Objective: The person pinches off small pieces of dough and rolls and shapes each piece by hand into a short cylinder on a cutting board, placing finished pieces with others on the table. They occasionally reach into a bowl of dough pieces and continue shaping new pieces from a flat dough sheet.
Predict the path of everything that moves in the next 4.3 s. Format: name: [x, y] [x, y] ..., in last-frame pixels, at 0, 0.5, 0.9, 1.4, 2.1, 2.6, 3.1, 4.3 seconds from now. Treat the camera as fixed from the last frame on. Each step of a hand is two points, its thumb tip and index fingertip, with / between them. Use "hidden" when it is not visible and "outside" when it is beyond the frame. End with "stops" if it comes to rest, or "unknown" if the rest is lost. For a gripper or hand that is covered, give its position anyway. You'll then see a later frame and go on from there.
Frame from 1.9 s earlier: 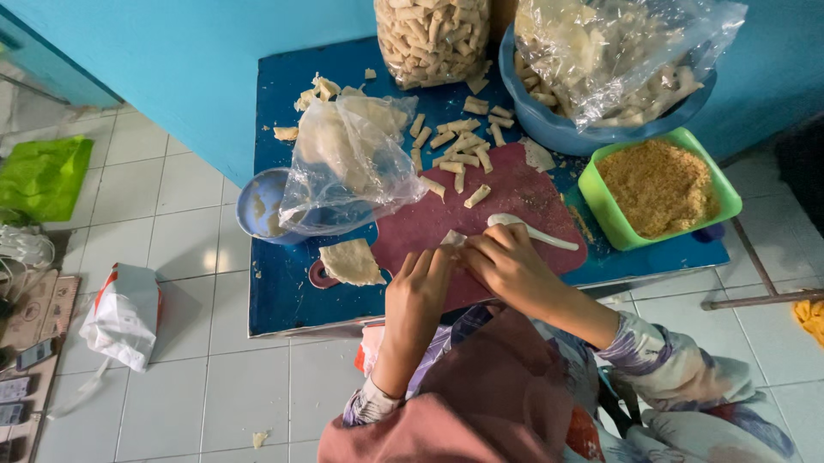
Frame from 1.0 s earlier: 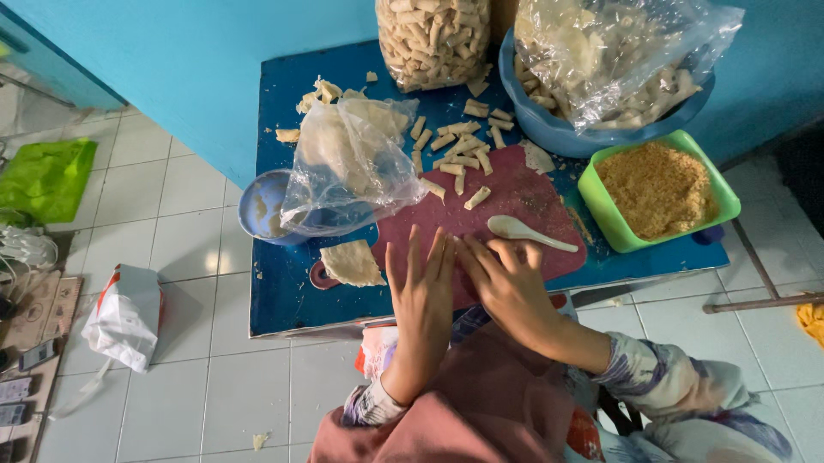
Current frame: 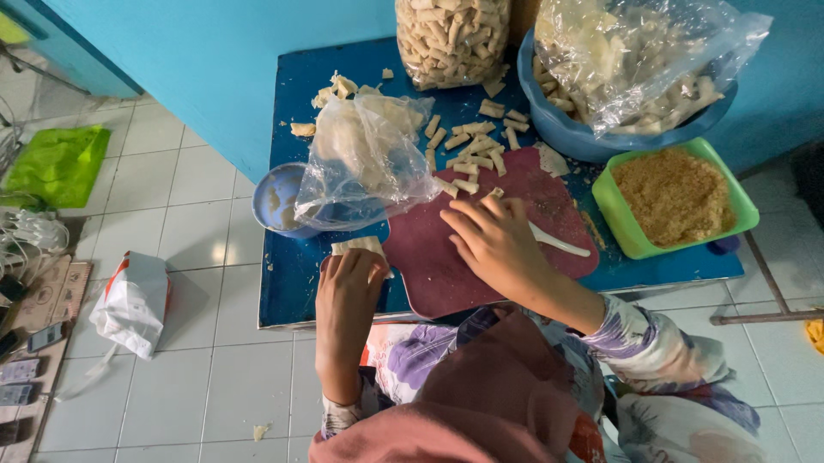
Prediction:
white plastic spoon: [546, 238] [546, 238] [526, 229] [480, 228] [494, 216] [484, 222] stops
small dough wrapper roll: hidden [366, 252] [462, 247] [463, 250] [459, 248] [450, 247] [450, 247] [437, 251]
left hand: [381, 268]/[380, 264] [336, 248]/[330, 246] [449, 251]/[443, 242] [455, 275]/[460, 255] [450, 275]/[453, 255] [433, 263]/[433, 256] [425, 251]/[417, 251] [441, 262]/[419, 242]
right hand: [454, 240]/[446, 214] [411, 291]/[389, 263] [525, 238]/[523, 216] [495, 243]/[480, 230] [514, 238]/[504, 227] [614, 228]/[620, 209] [617, 203]/[618, 216] [443, 259]/[444, 249]

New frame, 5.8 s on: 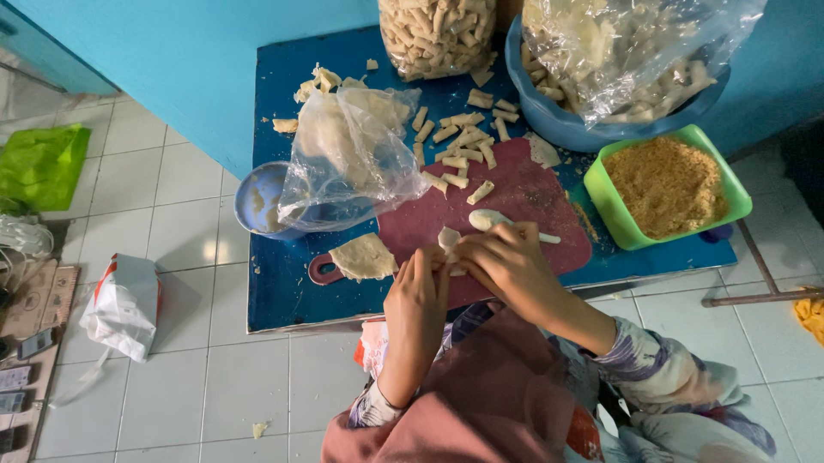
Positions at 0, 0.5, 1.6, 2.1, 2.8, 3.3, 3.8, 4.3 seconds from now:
stack of flat dough sheets: [363, 257] [363, 257] [363, 257] [363, 257] [363, 257] [364, 253] [361, 255] [389, 246]
small dough wrapper roll: [449, 247] [449, 243] [450, 238] [450, 236] [450, 237] [440, 196] hidden hidden
left hand: [446, 265]/[437, 259] [446, 274]/[441, 266] [447, 261]/[442, 249] [443, 256]/[441, 244] [431, 266]/[437, 235] [382, 276]/[381, 263] [389, 274]/[385, 269] [394, 257]/[390, 251]
right hand: [462, 270]/[459, 250] [466, 278]/[457, 256] [470, 264]/[460, 248] [465, 253]/[461, 237] [471, 259]/[457, 237] [453, 203]/[448, 186] [435, 262]/[418, 237] [421, 265]/[415, 250]

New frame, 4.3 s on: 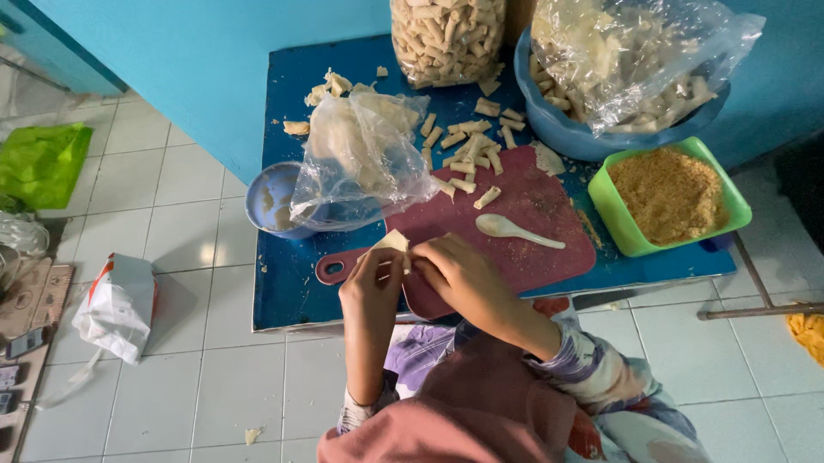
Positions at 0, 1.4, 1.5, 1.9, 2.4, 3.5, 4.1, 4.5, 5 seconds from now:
white plastic spoon: [515, 231] [531, 230] [527, 232] [498, 247] [525, 218] [524, 232] stops
small dough wrapper roll: hidden [469, 249] [482, 257] [476, 264] [480, 260] [476, 260] [464, 260] [461, 257] [475, 259]
left hand: [396, 259]/[392, 253] [474, 261]/[466, 262] [483, 269]/[478, 264] [456, 284]/[463, 263] [464, 283]/[466, 267] [454, 269]/[443, 249] [459, 274]/[435, 247] [464, 276]/[436, 247] [465, 272]/[452, 251]
right hand: [422, 267]/[417, 253] [522, 243]/[518, 217] [521, 240]/[517, 214] [513, 269]/[491, 250] [536, 239]/[526, 230] [654, 200]/[656, 210] [469, 268]/[469, 255] [475, 274]/[466, 261] [492, 262]/[502, 251]

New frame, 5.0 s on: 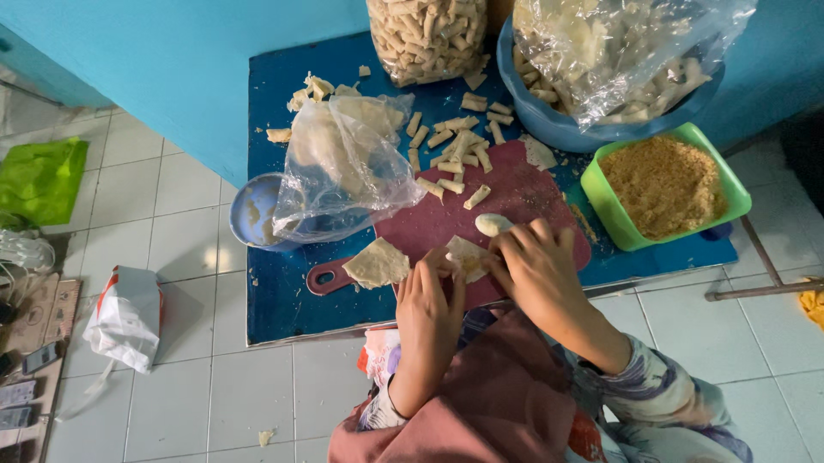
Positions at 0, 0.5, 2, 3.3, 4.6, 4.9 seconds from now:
small dough wrapper roll: [467, 258] [457, 252] [455, 247] [456, 247] [451, 246] [447, 244]
left hand: [457, 273]/[442, 252] [456, 272]/[451, 262] [457, 275]/[453, 270] [451, 267]/[449, 259] [449, 263]/[445, 244] [437, 278]/[440, 246]
right hand: [486, 261]/[496, 250] [468, 277]/[468, 248] [468, 271]/[461, 251] [476, 268]/[467, 253] [469, 265]/[459, 246] [473, 266]/[463, 245]

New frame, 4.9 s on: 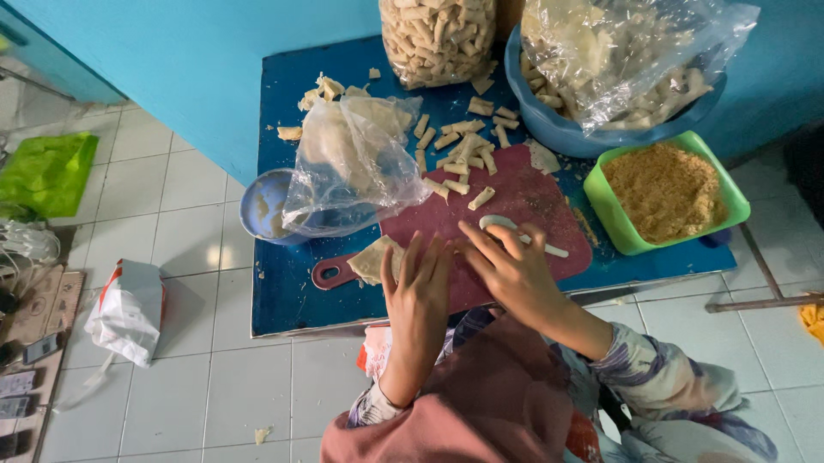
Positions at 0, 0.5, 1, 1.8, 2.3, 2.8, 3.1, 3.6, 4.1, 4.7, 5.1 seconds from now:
white plastic spoon: [518, 234] [518, 234] [518, 234] [518, 234] [518, 234] [518, 234] [518, 234] [508, 228] [500, 223] [492, 226] [517, 216]
stack of flat dough sheets: [372, 261] [381, 255] [384, 253] [387, 253] [390, 252] [395, 249] [385, 263] stops
small dough wrapper roll: hidden hidden hidden hidden hidden hidden [368, 246] [441, 232] [475, 251] stops
left hand: [440, 275]/[444, 245] [404, 282]/[397, 265] [393, 265]/[390, 264] [385, 271]/[383, 258] [393, 266]/[385, 252] [388, 255]/[376, 251] [347, 241]/[340, 236] [424, 242]/[418, 232] [455, 283]/[466, 266] stops
right hand: [476, 266]/[466, 245] [456, 239]/[447, 227] [433, 276]/[420, 259] [422, 271]/[414, 251] [423, 250]/[408, 231] [418, 275]/[403, 261] [421, 279]/[400, 255] [507, 238]/[506, 208] [519, 241]/[507, 225] [507, 244]/[489, 225] [545, 249]/[522, 237]

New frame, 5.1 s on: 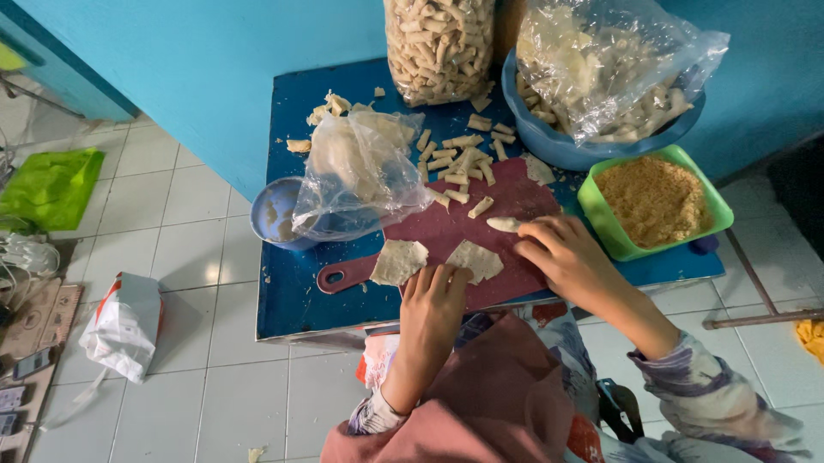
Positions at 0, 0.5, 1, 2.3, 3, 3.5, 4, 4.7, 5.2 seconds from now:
white plastic spoon: [515, 226] [528, 237] stops
small dough wrapper roll: [475, 261] [473, 264] [473, 264] [466, 267] [461, 258] [459, 257] stops
left hand: [459, 292]/[468, 273] [453, 277]/[439, 271] [454, 275]/[439, 273] [444, 272]/[434, 263] [466, 277]/[456, 269] [466, 286]/[459, 280] [457, 269]/[450, 265] [455, 272]/[454, 264] [432, 266]/[429, 241]
right hand: [541, 258]/[520, 246] [627, 226]/[631, 208] [636, 214]/[635, 213] [482, 260]/[488, 251] [470, 272]/[478, 256] [477, 278]/[471, 266] [469, 269]/[467, 260] [475, 268]/[470, 258] [475, 276]/[457, 249]

